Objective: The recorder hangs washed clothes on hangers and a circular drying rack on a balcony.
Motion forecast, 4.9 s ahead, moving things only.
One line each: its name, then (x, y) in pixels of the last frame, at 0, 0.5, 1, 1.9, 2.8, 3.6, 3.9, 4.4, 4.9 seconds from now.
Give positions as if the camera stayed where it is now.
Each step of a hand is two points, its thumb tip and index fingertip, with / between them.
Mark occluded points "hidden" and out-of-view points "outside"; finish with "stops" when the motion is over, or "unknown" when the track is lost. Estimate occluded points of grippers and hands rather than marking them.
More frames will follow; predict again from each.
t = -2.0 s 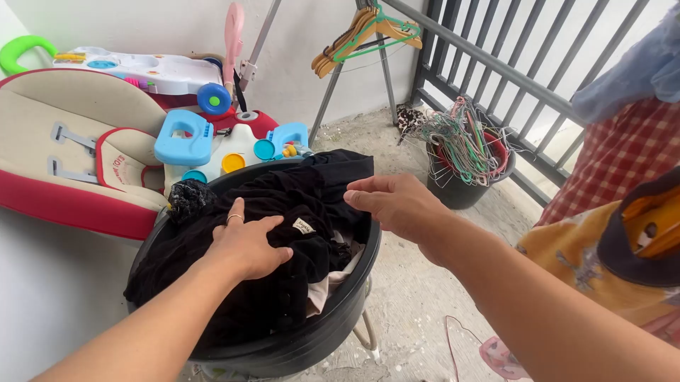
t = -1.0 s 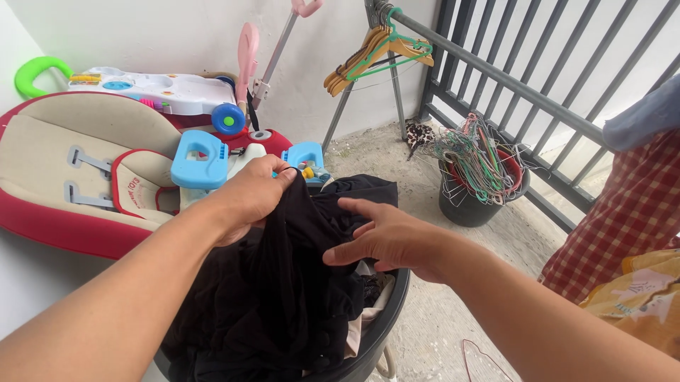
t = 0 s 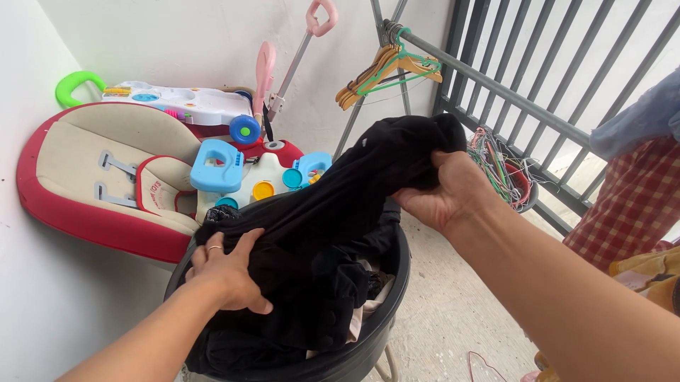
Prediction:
black garment: (340, 196) (331, 222) (349, 213) (525, 260) (615, 282) (586, 334) (597, 364) outside outside
left hand: (279, 315)/(260, 227) (244, 197)/(234, 203) (334, 137)/(365, 162) (369, 305)/(358, 231) (573, 192)/(634, 200) (526, 218)/(614, 220) (530, 238)/(636, 238) (590, 274)/outside outside
right hand: (427, 147)/(403, 134) (464, 171)/(437, 160) (420, 147)/(399, 185) (616, 205)/(572, 205) outside/(672, 263) outside outside outside outside

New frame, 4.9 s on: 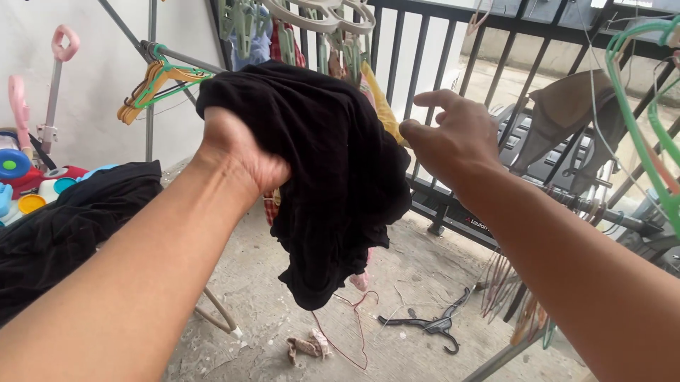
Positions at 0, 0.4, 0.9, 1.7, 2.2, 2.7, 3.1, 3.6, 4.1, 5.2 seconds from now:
black garment: (329, 170) (403, 172) (416, 167) (410, 184) (408, 200) (402, 219) (339, 257) (299, 242) (280, 217) (222, 256)
thin silver wire hanger: hidden hidden hidden (597, 65) (581, 72) (465, 138) (409, 212) (331, 186) (320, 173) (228, 157)
left hand: (249, 82)/(315, 79) (320, 75)/(380, 59) (332, 65)/(395, 50) (349, 55)/(404, 50) (367, 50)/(397, 52) (360, 76)/(404, 85) (312, 119)/(303, 105) (245, 135)/(256, 143) (229, 116)/(243, 112) (227, 215)/(246, 218)
right hand: (406, 132)/(420, 103) (483, 125)/(500, 77) (492, 125)/(507, 81) (556, 134)/(565, 106) (580, 127)/(589, 36) (503, 154)/(501, 83) (449, 199)/(408, 191) (351, 181)/(319, 168) (300, 144)/(307, 165) (241, 99)/(219, 77)

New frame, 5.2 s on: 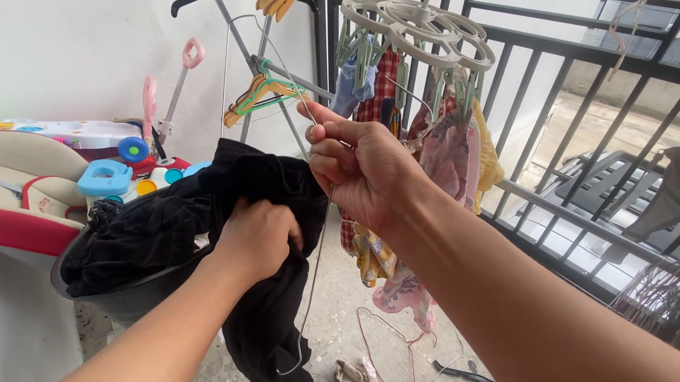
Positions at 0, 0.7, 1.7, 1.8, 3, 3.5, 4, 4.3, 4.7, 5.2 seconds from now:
black garment: (271, 276) (270, 304) (333, 300) (335, 302) (325, 314) (346, 308) (299, 294) (329, 318) (371, 319) (366, 305)
thin silver wire hanger: (297, 180) (297, 198) (379, 198) (385, 199) (404, 273) (421, 267) (428, 274) (413, 273) (405, 257) (403, 255)
left hand: (283, 235)/(301, 241) (265, 290)/(272, 291) (337, 288)/(320, 261) (351, 305)/(328, 270) (341, 162)/(334, 169) (332, 179)/(346, 190) (263, 161)/(260, 167) (308, 221)/(286, 199) (320, 303)/(324, 332) (340, 271)/(354, 275)
right hand: (322, 125)/(304, 100) (327, 152)/(312, 134) (418, 138)/(407, 127) (424, 142)/(417, 130) (390, 217)/(375, 212) (411, 213)/(387, 198) (445, 205)/(404, 195) (432, 189)/(399, 181) (447, 178)/(418, 165) (471, 184)/(444, 167)

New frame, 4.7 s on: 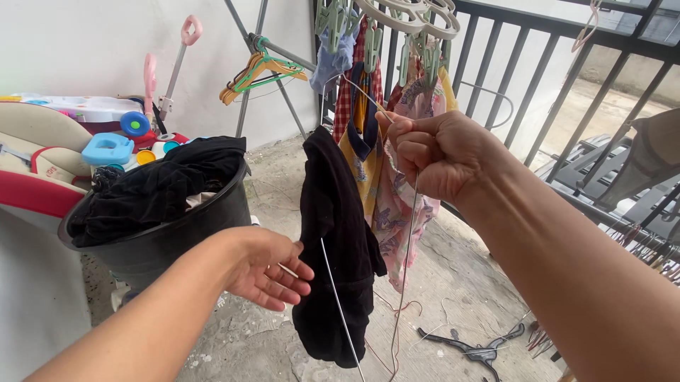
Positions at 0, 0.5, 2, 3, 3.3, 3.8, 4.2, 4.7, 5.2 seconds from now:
black garment: (338, 249) (338, 243) (394, 289) (450, 186) (434, 206) (430, 214) (426, 206) (455, 181) (455, 199)
thin silver wire hanger: (372, 202) (372, 202) (434, 181) (507, 89) (510, 84) (527, 74) stops
left hand: (298, 243)/(302, 270) (318, 218)/(331, 223) (361, 228)/(361, 225) (420, 120)/(425, 115) (413, 139)/(425, 138) (397, 121)/(412, 127) (394, 96)/(397, 105) (385, 103)/(386, 107) (383, 134)/(390, 132)
right hand: (405, 126)/(382, 117) (426, 132)/(405, 118) (477, 62)/(473, 78) outside (558, 17)/(540, 26) (488, 134)/(494, 143) (491, 150)/(506, 161) (567, 109)/(559, 127) (570, 115)/(559, 129)

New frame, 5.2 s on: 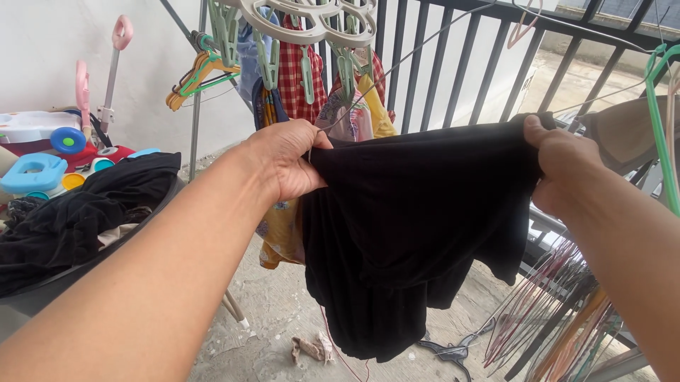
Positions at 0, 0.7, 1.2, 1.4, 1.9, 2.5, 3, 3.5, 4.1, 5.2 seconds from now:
black garment: (409, 223) (422, 224) (439, 231) (451, 231) (471, 238) outside stops
thin silver wire hanger: (489, 74) (495, 80) (505, 79) (511, 76) (511, 79) (525, 104) stops
green plastic hanger: (661, 122) (661, 122) (661, 122) (661, 122) (661, 122) (661, 122) (661, 122) (661, 122) (661, 122) outside
left hand: (332, 147)/(341, 144) (317, 122)/(335, 92) (351, 168)/(346, 137) (342, 173)/(337, 142) (383, 192)/(363, 166) (403, 185)/(381, 109) (503, 187)/(481, 119) (512, 190)/(485, 128) (535, 156)/(504, 106) (609, 186)/(582, 141)
right hand: (533, 116)/(525, 131) (595, 145)/(608, 152) (625, 175)/(606, 169) (607, 193)/(604, 185) (546, 177)/(591, 148) (502, 190)/(541, 136) (545, 217)/(598, 158) (535, 238)/(587, 174) (585, 209)/(679, 110) outside

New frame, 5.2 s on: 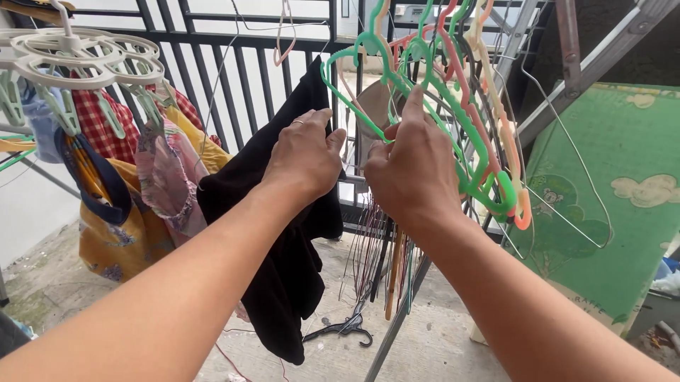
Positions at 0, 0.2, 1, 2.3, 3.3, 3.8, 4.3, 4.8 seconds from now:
green plastic hanger: (393, 95) (374, 98) (364, 100) (303, 178) (196, 211) (41, 276) outside outside
left hand: (341, 134)/(323, 113) (341, 133)/(326, 111) (338, 123)/(338, 124) (295, 196)/(323, 196) (130, 244)/(160, 236) outside outside outside
right hand: (381, 146)/(428, 85) (381, 157)/(403, 118) (374, 119)/(386, 94) (340, 245)/(338, 247) (165, 310)/(176, 309) outside outside outside

